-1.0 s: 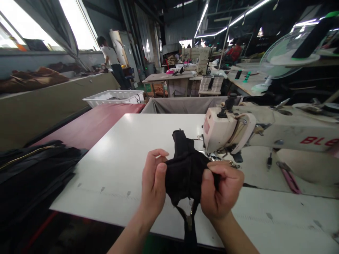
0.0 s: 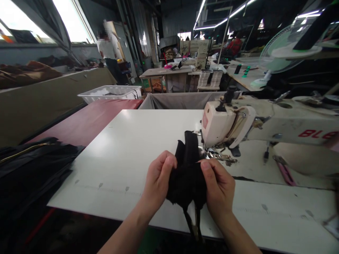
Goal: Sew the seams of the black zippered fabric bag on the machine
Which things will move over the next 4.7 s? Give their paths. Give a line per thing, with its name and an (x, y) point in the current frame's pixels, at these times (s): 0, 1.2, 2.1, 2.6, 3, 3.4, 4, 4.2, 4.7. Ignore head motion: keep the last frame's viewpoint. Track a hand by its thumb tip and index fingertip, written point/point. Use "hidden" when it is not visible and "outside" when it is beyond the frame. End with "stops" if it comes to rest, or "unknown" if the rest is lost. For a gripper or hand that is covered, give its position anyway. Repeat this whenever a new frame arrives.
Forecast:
black zippered fabric bag: (187, 176) (178, 164) (183, 170) (186, 176) (185, 172) (185, 173) (183, 167) (142, 191) (175, 166)
left hand: (172, 154)/(173, 170) (169, 173)/(157, 164) (165, 160)/(170, 165) (170, 160)/(173, 168) (173, 166)/(178, 172) (173, 167)/(179, 170) (163, 170)/(172, 166) (160, 151)/(158, 157) (198, 157)/(196, 157)
right hand: (203, 164)/(197, 172) (189, 157)/(190, 159) (195, 157)/(196, 163) (190, 166)/(191, 160) (187, 172)/(185, 167) (190, 168)/(190, 174) (187, 166)/(184, 168) (169, 170)/(168, 176) (206, 184)/(200, 172)

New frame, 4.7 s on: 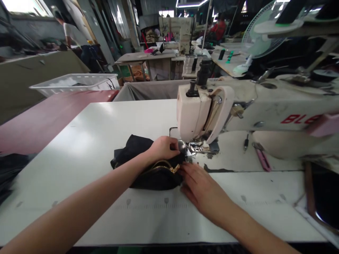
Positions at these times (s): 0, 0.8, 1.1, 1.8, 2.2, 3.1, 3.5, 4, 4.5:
black zippered fabric bag: (151, 168) (157, 159) (157, 159) (158, 140) (151, 140) (133, 166) (154, 175) (149, 177) (141, 189)
left hand: (178, 153)/(176, 153) (184, 145)/(182, 141) (184, 145)/(181, 140) unknown
right hand: (185, 184)/(178, 172) (191, 180)/(185, 165) (190, 182)/(185, 165) (190, 181)/(185, 159) (189, 180)/(185, 160) (164, 171)/(158, 176) (169, 177)/(159, 162) (175, 181)/(172, 179) (163, 179)/(163, 169)

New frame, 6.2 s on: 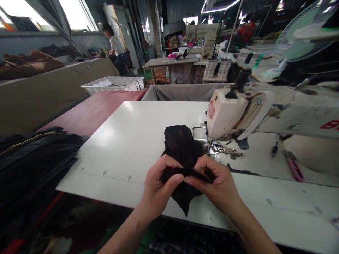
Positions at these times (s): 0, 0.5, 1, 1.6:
black zippered fabric bag: (183, 164) (183, 167) (184, 167) (147, 175)
left hand: (179, 170)/(180, 173) (172, 170)/(181, 173) (176, 173)/(180, 181) (165, 146)/(157, 154)
right hand: (184, 176)/(198, 179) (194, 172)/(190, 174) (192, 175)/(190, 174) (169, 170)/(168, 172)

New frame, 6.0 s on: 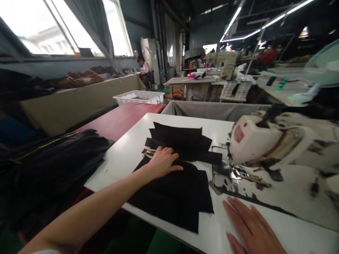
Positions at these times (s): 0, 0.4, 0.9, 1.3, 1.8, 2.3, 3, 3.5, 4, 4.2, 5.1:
black zippered fabric bag: (172, 173) (175, 173) (182, 203) (191, 204) (191, 206) (190, 206) (190, 212) (194, 212) (192, 211) (192, 213) (188, 219)
left hand: (183, 170)/(181, 159) (188, 163)/(185, 165) (189, 169)/(192, 173) (210, 175)/(210, 181) (215, 177)/(214, 180) (215, 179)/(209, 187) (214, 180)/(212, 182) (217, 195)/(214, 195) (212, 185)/(208, 186) (214, 185)/(209, 187) (212, 186)/(209, 192)
right hand: (230, 234)/(225, 206) (234, 232)/(229, 203) (213, 191)/(217, 195) (220, 184)/(222, 190) (222, 181)/(225, 189) (220, 183)/(222, 192) (221, 184)/(220, 184) (216, 196)/(209, 190) (230, 189)/(227, 183) (227, 190)/(219, 190) (218, 197)/(215, 188)

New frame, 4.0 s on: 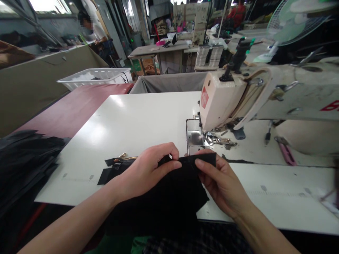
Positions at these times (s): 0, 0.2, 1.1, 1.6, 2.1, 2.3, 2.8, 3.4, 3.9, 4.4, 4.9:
black zippered fabric bag: (158, 196) (158, 198) (157, 204) (155, 208) (154, 203) (153, 203) (153, 204) (151, 209) (151, 209) (150, 209) (141, 199)
left hand: (180, 162)/(176, 164) (181, 162)/(177, 165) (181, 162)/(178, 169) (181, 166)/(176, 172) (181, 163)/(178, 170) (183, 166)/(181, 169) (183, 167)/(178, 171) (181, 173)/(178, 176) (182, 174)/(177, 177) (185, 176)/(178, 179) (175, 171)/(170, 170)
right hand: (196, 161)/(195, 155) (195, 162)/(189, 164) (186, 172)/(187, 162) (177, 180)/(176, 172) (190, 169)/(194, 165) (188, 172)/(192, 171) (196, 174)/(188, 169) (185, 177)/(183, 178) (185, 179)/(182, 178) (184, 181)/(182, 182) (178, 172)/(180, 176)

